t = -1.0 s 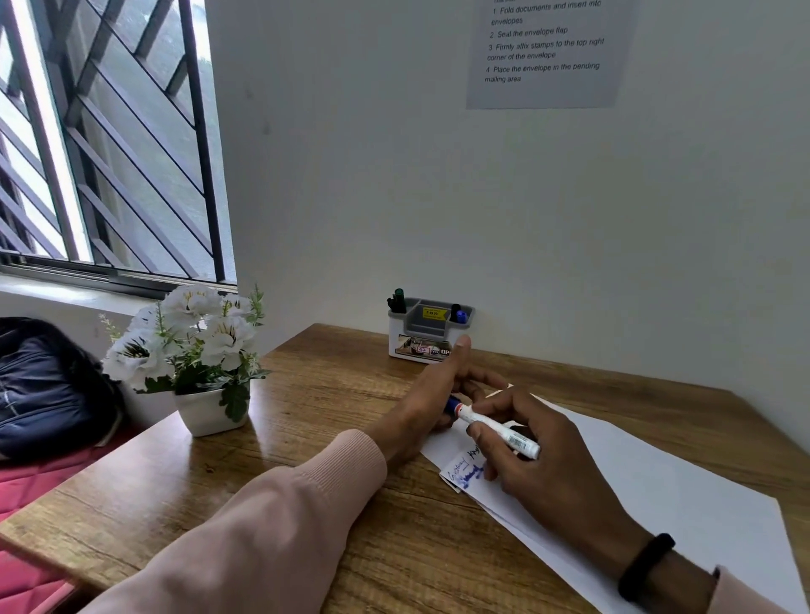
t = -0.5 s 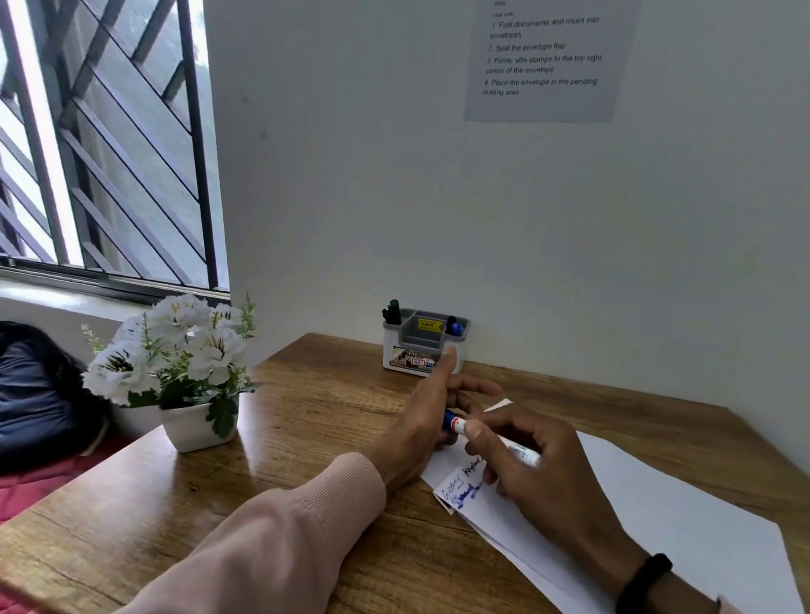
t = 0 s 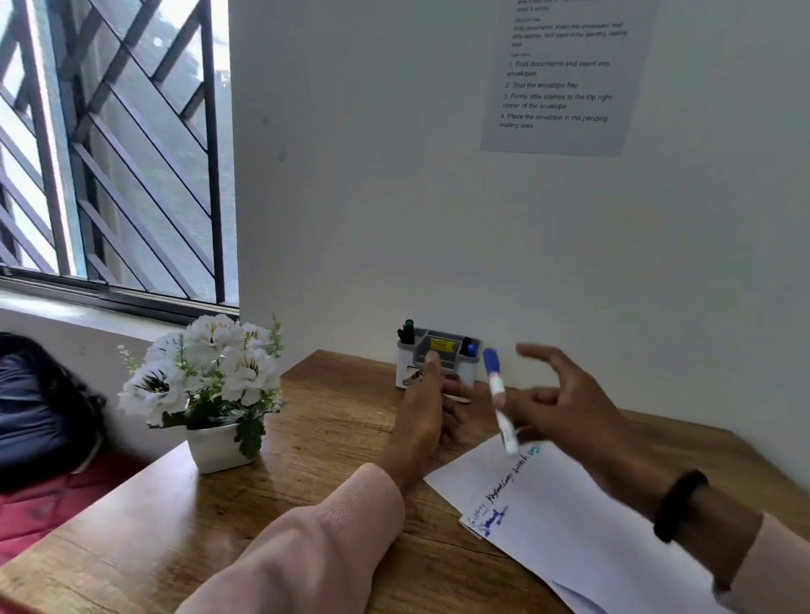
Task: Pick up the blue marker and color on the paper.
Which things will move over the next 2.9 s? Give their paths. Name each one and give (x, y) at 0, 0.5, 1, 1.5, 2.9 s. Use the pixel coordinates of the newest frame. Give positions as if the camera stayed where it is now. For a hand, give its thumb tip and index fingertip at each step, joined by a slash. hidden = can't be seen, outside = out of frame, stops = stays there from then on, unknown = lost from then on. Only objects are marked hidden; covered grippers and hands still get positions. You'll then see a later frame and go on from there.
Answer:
white marker with blue cap: (500, 400) (497, 301) (473, 346) stops
stack of white paper sheets: (595, 532) (595, 532) (595, 532) (595, 532) (551, 511)
left hand: (434, 352)/(475, 398) (464, 383)/(465, 424) (468, 389)/(466, 426) (422, 378)/(438, 411) (453, 433)/(451, 408)
right hand: (496, 402)/(517, 345) (493, 304)/(508, 253) (477, 333)/(475, 322) (553, 404)/(552, 394) (599, 421)/(628, 457)

